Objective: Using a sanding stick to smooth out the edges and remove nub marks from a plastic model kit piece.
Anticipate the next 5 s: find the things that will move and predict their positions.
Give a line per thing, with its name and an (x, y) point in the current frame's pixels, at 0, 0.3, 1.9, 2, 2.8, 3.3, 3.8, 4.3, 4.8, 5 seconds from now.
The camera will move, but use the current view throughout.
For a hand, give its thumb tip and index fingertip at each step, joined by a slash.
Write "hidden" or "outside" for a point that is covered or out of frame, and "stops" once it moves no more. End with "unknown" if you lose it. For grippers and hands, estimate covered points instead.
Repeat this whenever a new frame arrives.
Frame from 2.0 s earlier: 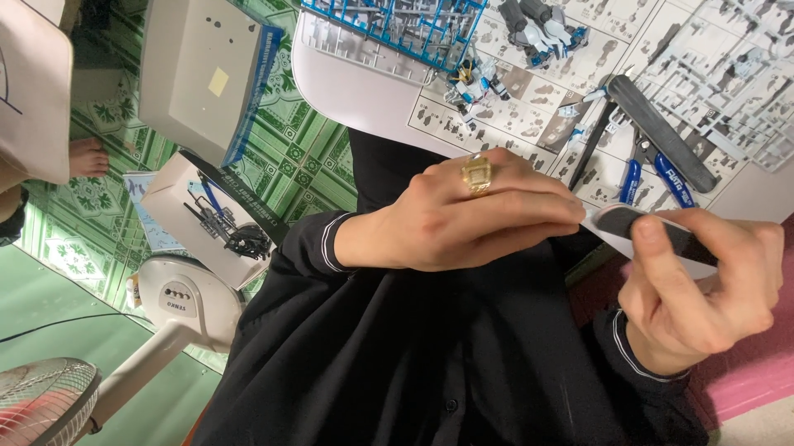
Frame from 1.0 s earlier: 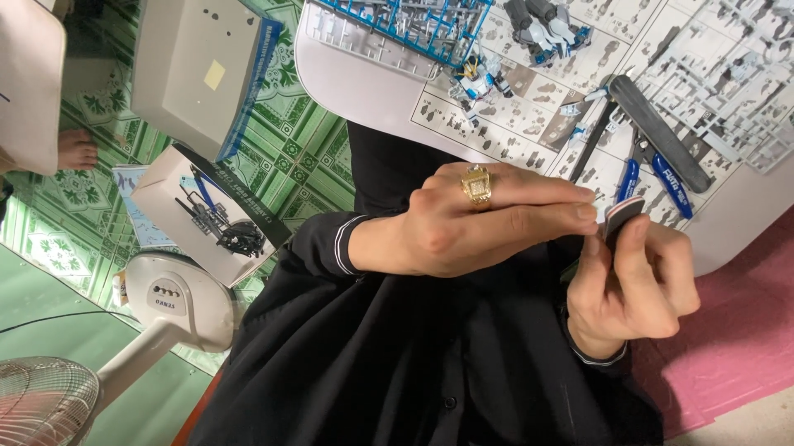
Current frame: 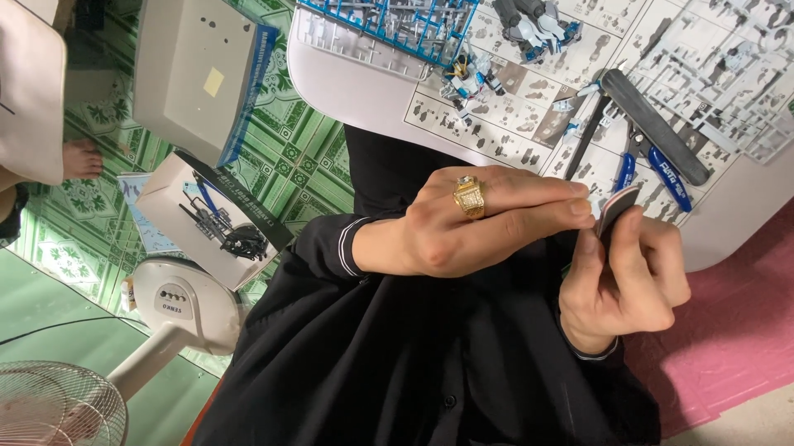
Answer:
dark gray sanding stick: (618, 213) (618, 211) hidden hidden hidden (653, 226) (651, 230) (649, 234) (647, 243) (638, 242)
small white plastic model piece: (595, 206) (590, 210) hidden hidden hidden (525, 240) (537, 243) stops
left hand: (574, 225)/(582, 210) (560, 207)/(576, 196) (493, 233)/(508, 235) (490, 234)/(501, 240) (464, 235)/(470, 243) (490, 232)/(500, 237) (498, 254)/(510, 250) (497, 252)/(505, 248) (499, 253)/(505, 249) (502, 257)/(506, 249)

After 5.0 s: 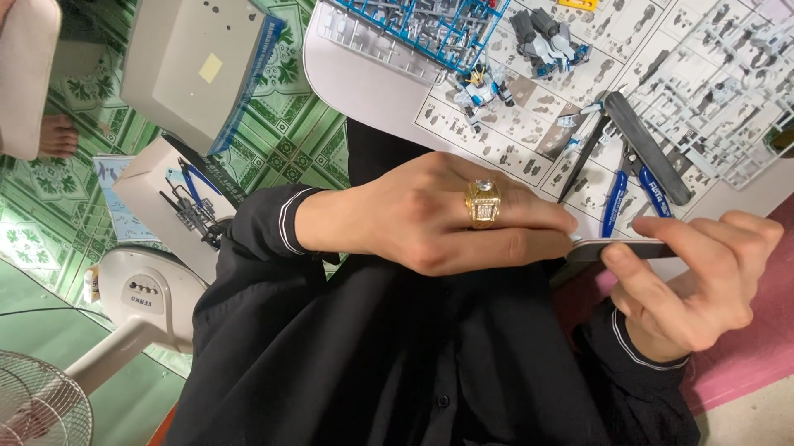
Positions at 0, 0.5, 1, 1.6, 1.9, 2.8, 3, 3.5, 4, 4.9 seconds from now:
dark gray sanding stick: (634, 250) (636, 248) (637, 250) (640, 253) (639, 251) (635, 251) (633, 252) (631, 253) (659, 259) (680, 298)
small white plastic model piece: (574, 237) (572, 239) (573, 241) (572, 244) (571, 240) (568, 239) (568, 240) (567, 240) (580, 247) (643, 305)
left hand: (540, 248)/(545, 241) (538, 253)/(543, 246) (540, 252)/(542, 246) (539, 253)/(550, 244) (545, 253)/(549, 243) (539, 255)/(547, 239) (540, 254)/(548, 241) (539, 253)/(547, 242) (551, 267)/(560, 258) (601, 310)/(619, 299)
right hand: (618, 236)/(606, 245) (616, 230)/(607, 238) (617, 234)/(606, 243) (618, 241)/(610, 243) (617, 244)/(611, 242) (614, 239)/(607, 243) (609, 236)/(605, 243) (594, 247)/(604, 244) (596, 256)/(602, 222) (644, 272)/(661, 276)

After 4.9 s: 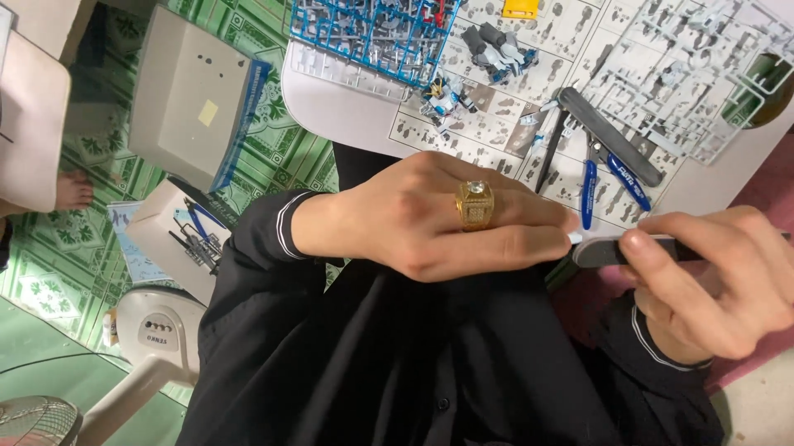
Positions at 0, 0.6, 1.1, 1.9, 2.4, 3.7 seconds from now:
dark gray sanding stick: (645, 250) (633, 252) (636, 254) (627, 250) (623, 249) (637, 247)
small white plastic model piece: (574, 237) (549, 245) (541, 239) (534, 233) (530, 233) (525, 230)
left hand: (542, 250)/(552, 234) (517, 261)/(530, 243) (515, 251)/(526, 240) (510, 250)/(525, 237) (506, 251)/(516, 238) (498, 244)/(511, 230)
right hand: (611, 232)/(624, 232) (608, 239)/(615, 240) (603, 241)/(614, 243) (602, 237)/(602, 240) (603, 244)/(597, 240) (611, 257)/(626, 231)

